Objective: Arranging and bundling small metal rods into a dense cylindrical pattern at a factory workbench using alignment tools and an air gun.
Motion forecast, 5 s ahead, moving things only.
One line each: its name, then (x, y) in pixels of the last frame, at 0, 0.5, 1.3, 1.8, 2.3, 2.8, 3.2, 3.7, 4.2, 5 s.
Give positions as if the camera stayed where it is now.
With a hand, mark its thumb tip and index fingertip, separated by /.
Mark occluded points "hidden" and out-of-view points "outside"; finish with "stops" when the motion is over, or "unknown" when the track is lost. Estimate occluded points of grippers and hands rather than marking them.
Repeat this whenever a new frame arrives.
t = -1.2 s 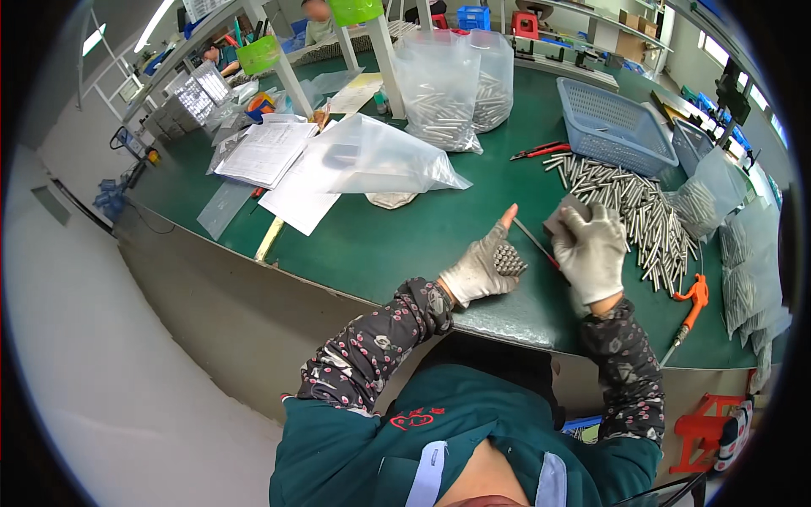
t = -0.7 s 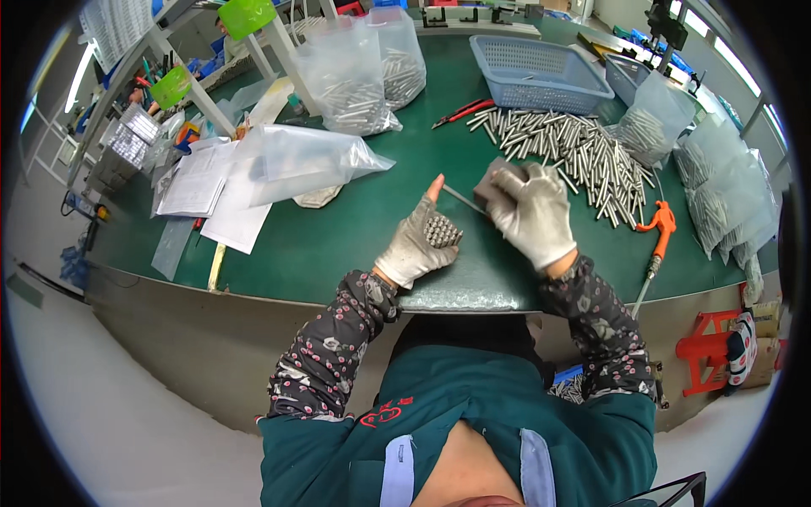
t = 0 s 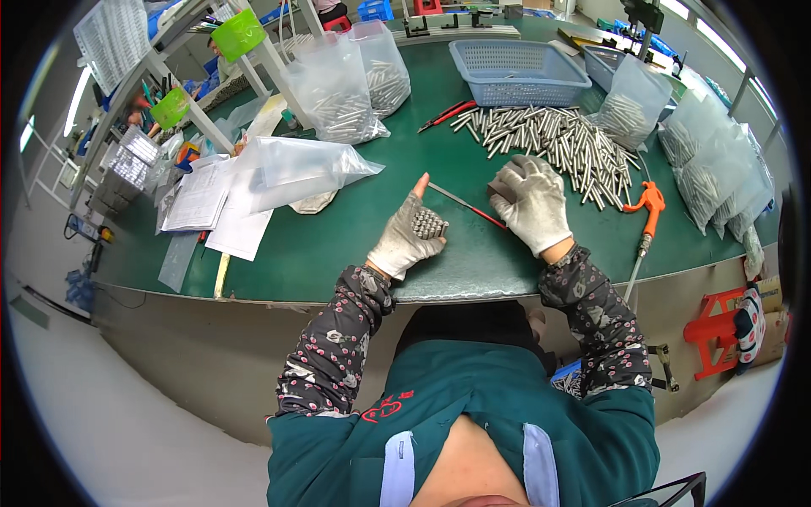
bundle of metal rods: (428, 224) (422, 226) (431, 227) (428, 243) (425, 228) (422, 235) (422, 232) (424, 226) (424, 230) (422, 237)
small metal rod: hidden hidden (501, 103) (520, 82) hidden hidden hidden hidden hidden hidden
left hand: (441, 245)/(420, 175) (452, 247)/(422, 172) (443, 252)/(424, 181) (444, 265)/(426, 194) (445, 252)/(411, 179) (440, 265)/(427, 204) (440, 259)/(430, 208) (443, 258)/(432, 217) (443, 262)/(433, 209) (447, 249)/(439, 214)
right hand: (496, 198)/(503, 179) (439, 230)/(432, 220) (503, 111)/(503, 105) (534, 75)/(532, 65) (432, 235)/(431, 210) (425, 241)/(424, 216) (427, 247)/(422, 217) (431, 244)/(427, 213) (431, 246)/(425, 216) (427, 226)/(424, 220)

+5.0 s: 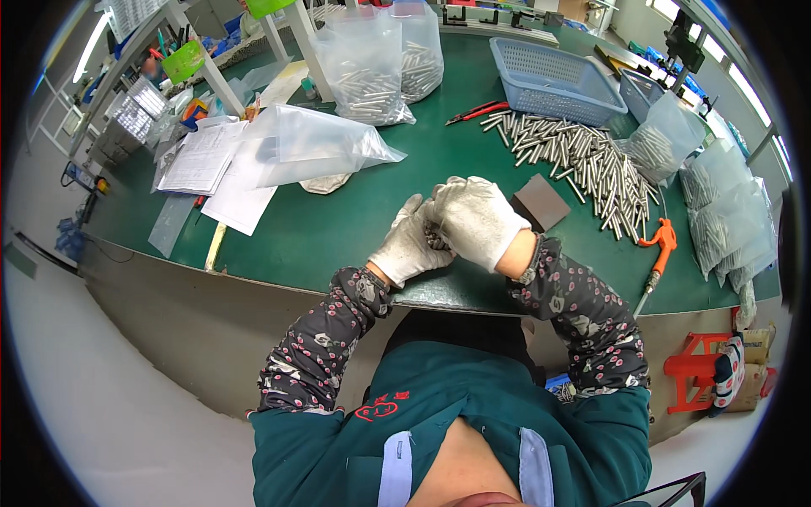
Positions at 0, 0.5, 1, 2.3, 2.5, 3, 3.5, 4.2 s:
left hand: (459, 253)/(455, 214) (455, 254)/(450, 214) (454, 269)/(448, 235) (448, 252)/(445, 198) (451, 257)/(449, 209) (449, 265)/(450, 221) (449, 259)/(444, 223) (450, 259)/(441, 220)
right hand: (442, 226)/(441, 219) (444, 220)/(449, 211) (564, 80)/(562, 78) (450, 234)/(447, 220) (448, 236)/(445, 222) (442, 246)/(443, 229) (441, 242)/(444, 222) (439, 215)/(454, 222)

